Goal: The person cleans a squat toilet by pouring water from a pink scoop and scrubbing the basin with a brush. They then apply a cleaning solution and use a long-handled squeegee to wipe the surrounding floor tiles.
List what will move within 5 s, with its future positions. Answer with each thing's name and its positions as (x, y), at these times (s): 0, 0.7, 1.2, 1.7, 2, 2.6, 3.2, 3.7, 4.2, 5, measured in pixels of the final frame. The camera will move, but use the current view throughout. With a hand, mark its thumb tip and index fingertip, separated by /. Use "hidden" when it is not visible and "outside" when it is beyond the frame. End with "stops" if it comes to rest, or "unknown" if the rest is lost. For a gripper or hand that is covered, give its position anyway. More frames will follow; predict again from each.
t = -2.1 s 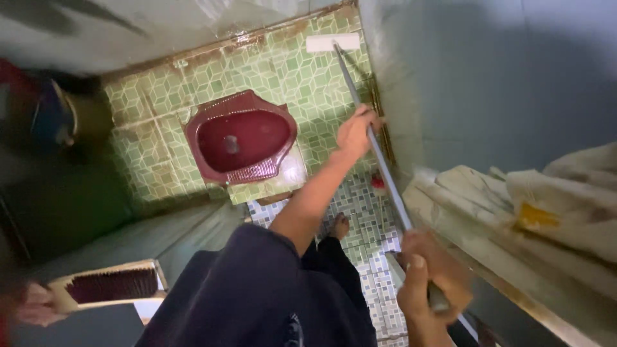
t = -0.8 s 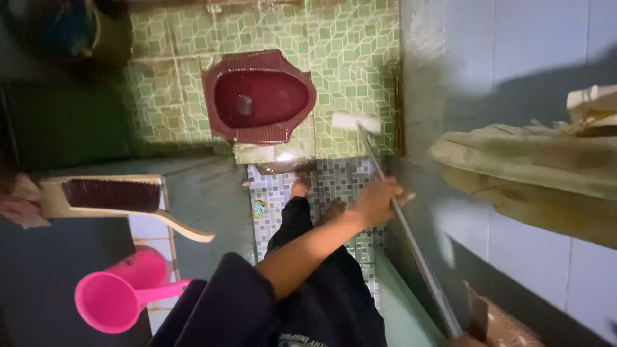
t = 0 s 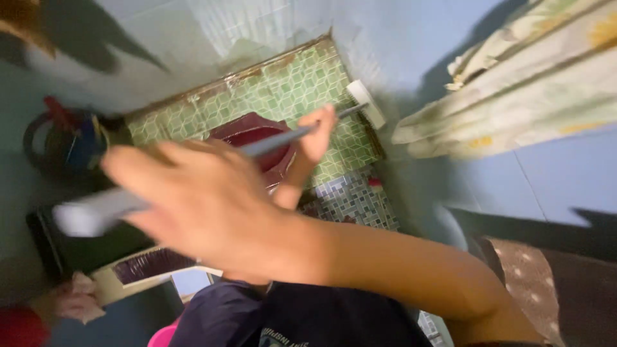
long-handled floor brush with gray pole and white head: (272, 144) (170, 68) (182, 88) (220, 61) (268, 65) (376, 55) (370, 77) (394, 97) (428, 133) (407, 183)
left hand: (330, 107)/(329, 127) (177, 32)/(193, 71) (186, 39)/(199, 75) (234, 11)/(243, 48) (304, 43)/(307, 65) (364, 84)/(369, 75) (364, 84)/(362, 93) (390, 96)/(386, 104) (412, 134)/(410, 145) (395, 166)/(387, 167)
right hand: (126, 216)/(125, 176) (257, 89)/(256, 58) (275, 75)/(285, 83) (293, 70)/(295, 68) (330, 82)/(327, 58) outside (414, 30)/(423, 55) (490, 47)/(476, 86) (565, 67)/(559, 105) (509, 294)/(522, 290)

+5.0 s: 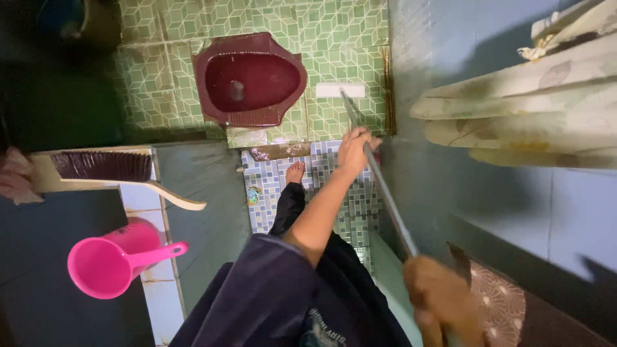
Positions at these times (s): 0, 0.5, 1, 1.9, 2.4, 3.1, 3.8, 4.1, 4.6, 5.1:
long-handled floor brush with gray pole and white head: (373, 166) (362, 180) (374, 189) (354, 160) (269, 146) (282, 130) (304, 125) (303, 108) (312, 110) (266, 107)
left hand: (377, 143)/(370, 142) (367, 160)/(359, 158) (381, 183)/(375, 184) (357, 147)/(352, 141) (275, 130)/(269, 124) (292, 117)/(286, 118) (314, 116)/(313, 117) (316, 106)/(315, 104) (321, 99)/(321, 98) (276, 97)/(272, 96)
right hand: (406, 314)/(425, 313) (407, 324)/(411, 329) (398, 288)/(394, 289) (389, 238)/(379, 239) (296, 209)/(295, 207) (302, 191)/(296, 190) (332, 190)/(328, 183) (320, 171)/(314, 164) (327, 172)/(322, 177) (299, 161)/(296, 154)

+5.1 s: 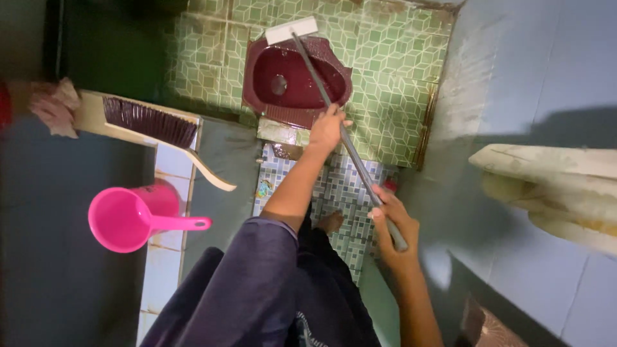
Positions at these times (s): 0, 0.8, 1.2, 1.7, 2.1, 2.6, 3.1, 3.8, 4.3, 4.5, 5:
long-handled floor brush with gray pole and white head: (347, 141) (301, 136) (300, 130) (316, 183) (332, 207) (341, 238) (323, 259) (293, 295) (323, 324) (333, 313) (337, 318)
left hand: (350, 125)/(346, 123) (305, 121)/(300, 121) (306, 122)/(303, 124) (316, 162)/(312, 167) (327, 179)/(323, 186) (334, 208)/(332, 210) (327, 231)/(324, 234) (309, 261)/(311, 260) (338, 286)/(332, 284) (351, 270)/(346, 256) (352, 288)/(347, 278)
right hand: (379, 217)/(376, 208) (341, 202)/(338, 196) (353, 199)/(348, 196) (383, 259)/(381, 254) (396, 293)/(399, 288) (397, 342)/(403, 336) outside outside outside outside outside

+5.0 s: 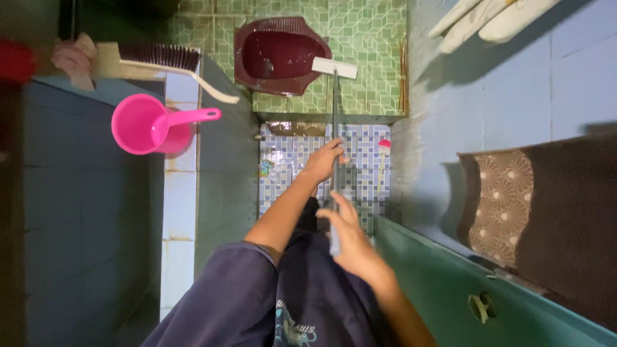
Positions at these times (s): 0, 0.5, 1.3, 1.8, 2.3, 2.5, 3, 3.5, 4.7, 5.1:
long-handled floor brush with gray pole and white head: (335, 162) (334, 156) (349, 134) (360, 139) (384, 40) (404, 8) (404, 30) (390, 7) (403, 96) (426, 135)
left hand: (346, 159)/(341, 156) (343, 153)/(339, 150) (358, 146)/(352, 142) (354, 155)/(367, 139) (390, 50)/(381, 54) (406, 25)/(394, 32) (403, 51)/(397, 57) (393, 29)/(385, 40) (404, 99)/(393, 103) (422, 134)/(410, 133)
right hand: (323, 237)/(322, 220) (321, 212)/(327, 213) (334, 206)/(364, 171) (359, 169)/(363, 153) (389, 60)/(400, 66) outside/(447, 11) outside/(480, 31) outside (423, 116)/(423, 129) (443, 180)/(445, 190)

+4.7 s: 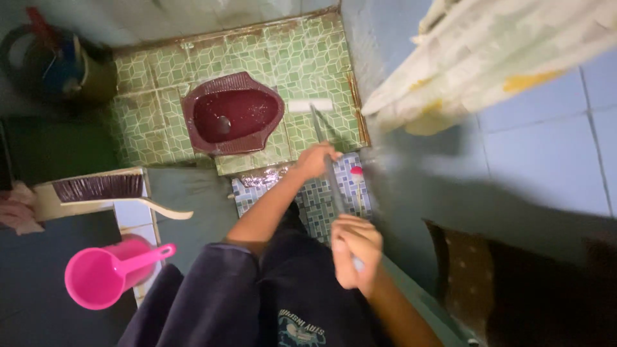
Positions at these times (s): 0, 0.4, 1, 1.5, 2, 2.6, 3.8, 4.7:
long-handled floor brush with gray pole and white head: (331, 173) (365, 200) (402, 223) (387, 220) (398, 235) (387, 232) (333, 275) (310, 258)
left hand: (341, 155)/(333, 159) (368, 181)/(358, 181) (403, 193)/(391, 189) (377, 195)/(373, 185) (393, 216)/(385, 209) (380, 205)/(378, 196) (331, 226)/(325, 227) (313, 215)/(308, 216)
right hand: (337, 236)/(342, 245) (380, 276)/(385, 285) (430, 293)/(432, 301) (403, 305)/(414, 317) (413, 309)/(423, 319) (416, 320)/(423, 332) outside outside

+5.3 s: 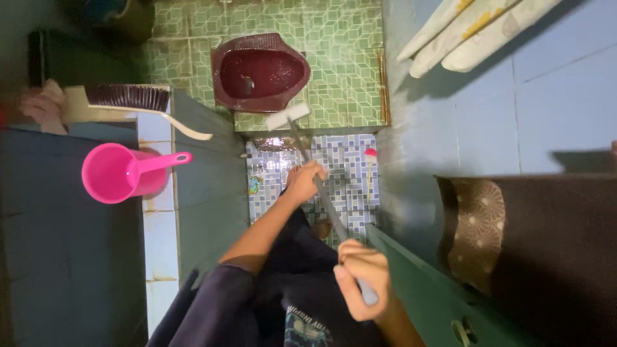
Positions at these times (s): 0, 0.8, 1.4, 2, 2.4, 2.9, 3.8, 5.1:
long-handled floor brush with gray pole and white head: (323, 193) (358, 194) (362, 189) (352, 130) (339, 83) (305, 23) outside (322, 10)
left hand: (322, 173)/(320, 172) (361, 171)/(355, 174) (367, 169)/(362, 169) (365, 126)/(358, 125) (352, 88)/(345, 87) (312, 37)/(306, 42) (263, 14)/(259, 24) (312, 36)/(310, 46)
right hand: (339, 267)/(355, 282) (372, 269)/(371, 284) (365, 256)/(364, 270) (349, 164)/(352, 174) (336, 107)/(342, 120) (327, 12)/(326, 27) outside outside

